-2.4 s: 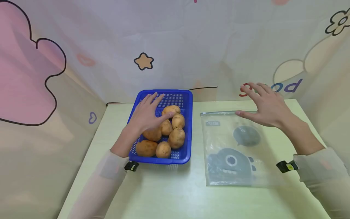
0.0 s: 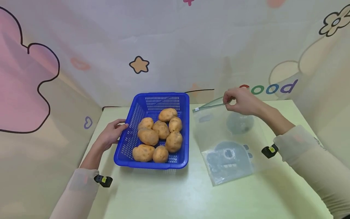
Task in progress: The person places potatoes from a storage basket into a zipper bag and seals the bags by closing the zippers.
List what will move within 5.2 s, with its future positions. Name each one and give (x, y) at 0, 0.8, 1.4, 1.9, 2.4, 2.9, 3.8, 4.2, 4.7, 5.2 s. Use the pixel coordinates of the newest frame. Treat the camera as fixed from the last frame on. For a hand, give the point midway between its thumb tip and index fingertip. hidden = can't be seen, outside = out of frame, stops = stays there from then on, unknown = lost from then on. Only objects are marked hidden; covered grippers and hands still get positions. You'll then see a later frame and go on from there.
clear zipper bag with blue cartoon print: (230, 140) (205, 133) (205, 132) (204, 131) (206, 128) (211, 125) (208, 127) (200, 128) (204, 126) (211, 125)
left hand: (133, 121) (133, 121) (178, 110) (182, 111) (180, 112) (174, 111) (173, 114) (175, 115) (174, 117) (175, 120)
right hand: (225, 105) (190, 114) (191, 115) (193, 104) (206, 103) (228, 93) (214, 107) (197, 110) (209, 111) (218, 105)

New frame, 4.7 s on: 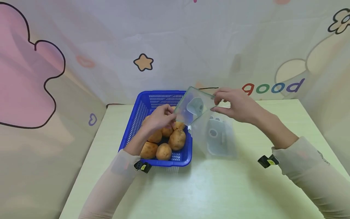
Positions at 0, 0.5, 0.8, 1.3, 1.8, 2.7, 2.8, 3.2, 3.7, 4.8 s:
clear zipper bag with blue cartoon print: (208, 125) (215, 124) (220, 129) stops
large round potato: (177, 140) (177, 140) (177, 140) (176, 135) (194, 110) (228, 130) stops
round potato: (164, 152) (164, 152) (164, 152) (164, 152) (164, 152) (164, 152) (164, 152) (176, 152) (188, 117) (212, 128)
left hand: (178, 115) (179, 118) (181, 131) (179, 129) (193, 107) (179, 133) (179, 140) (179, 147) (188, 115) (181, 116)
right hand: (213, 109) (223, 103) (221, 110) (218, 112) (217, 109) stops

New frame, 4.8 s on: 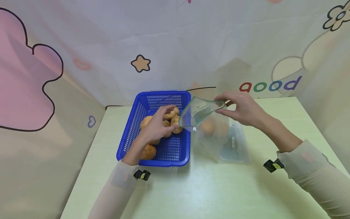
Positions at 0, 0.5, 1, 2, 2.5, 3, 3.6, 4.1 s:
pale oval potato: (177, 124) (176, 124) (177, 125) (189, 112) (198, 116) (198, 122) stops
left hand: (179, 116) (180, 120) (180, 122) (188, 110) (194, 109) (177, 91) (174, 108) (174, 110)

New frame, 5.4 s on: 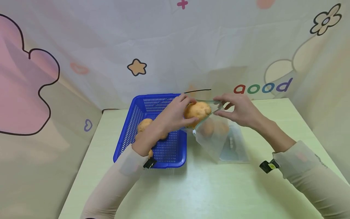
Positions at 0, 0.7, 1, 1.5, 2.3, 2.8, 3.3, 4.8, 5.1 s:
clear zipper bag with blue cartoon print: (215, 131) (215, 130) (215, 130) (215, 131) (216, 131) (216, 131) (216, 131) (215, 125) (216, 116)
oblong golden potato: (198, 111) (215, 125) (215, 125) (215, 125) (215, 125) (215, 125) (215, 125) hidden hidden
brownish round potato: (162, 131) (162, 131) (162, 131) (161, 129) (173, 108) (197, 114) (198, 115) hidden hidden
left hand: (197, 112) (181, 113) (168, 119) (166, 126) (175, 109) (197, 113) (195, 110) (188, 113) (192, 93)
right hand: (214, 109) (215, 108) (215, 108) (215, 109) (215, 108) (214, 109) (214, 108) (228, 100) (242, 85)

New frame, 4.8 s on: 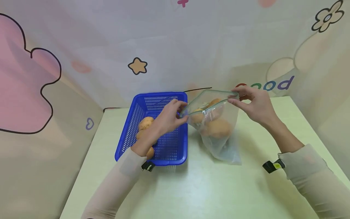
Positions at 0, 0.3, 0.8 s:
clear zipper bag with blue cartoon print: (216, 123) (216, 114) (224, 99)
left hand: (188, 111) (192, 91) (189, 85)
right hand: (228, 98) (243, 83) (240, 66)

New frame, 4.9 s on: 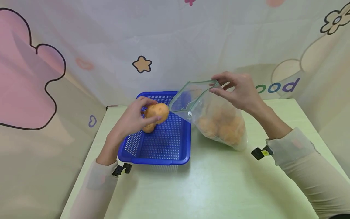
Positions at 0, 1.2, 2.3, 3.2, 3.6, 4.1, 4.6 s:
clear zipper bag with blue cartoon print: (213, 114) (213, 115) (213, 116) (216, 116) (216, 117) (220, 110) (219, 112)
long spotted potato: (157, 113) (200, 113) (200, 113) hidden hidden hidden hidden
small golden potato: (149, 125) (149, 125) (152, 115) hidden hidden hidden hidden
left hand: (163, 112) (160, 105) (156, 112) (190, 95) (181, 113) (201, 84) (195, 88)
right hand: (211, 87) (210, 90) (212, 92) (214, 90) (218, 89) (257, 79) (252, 84)

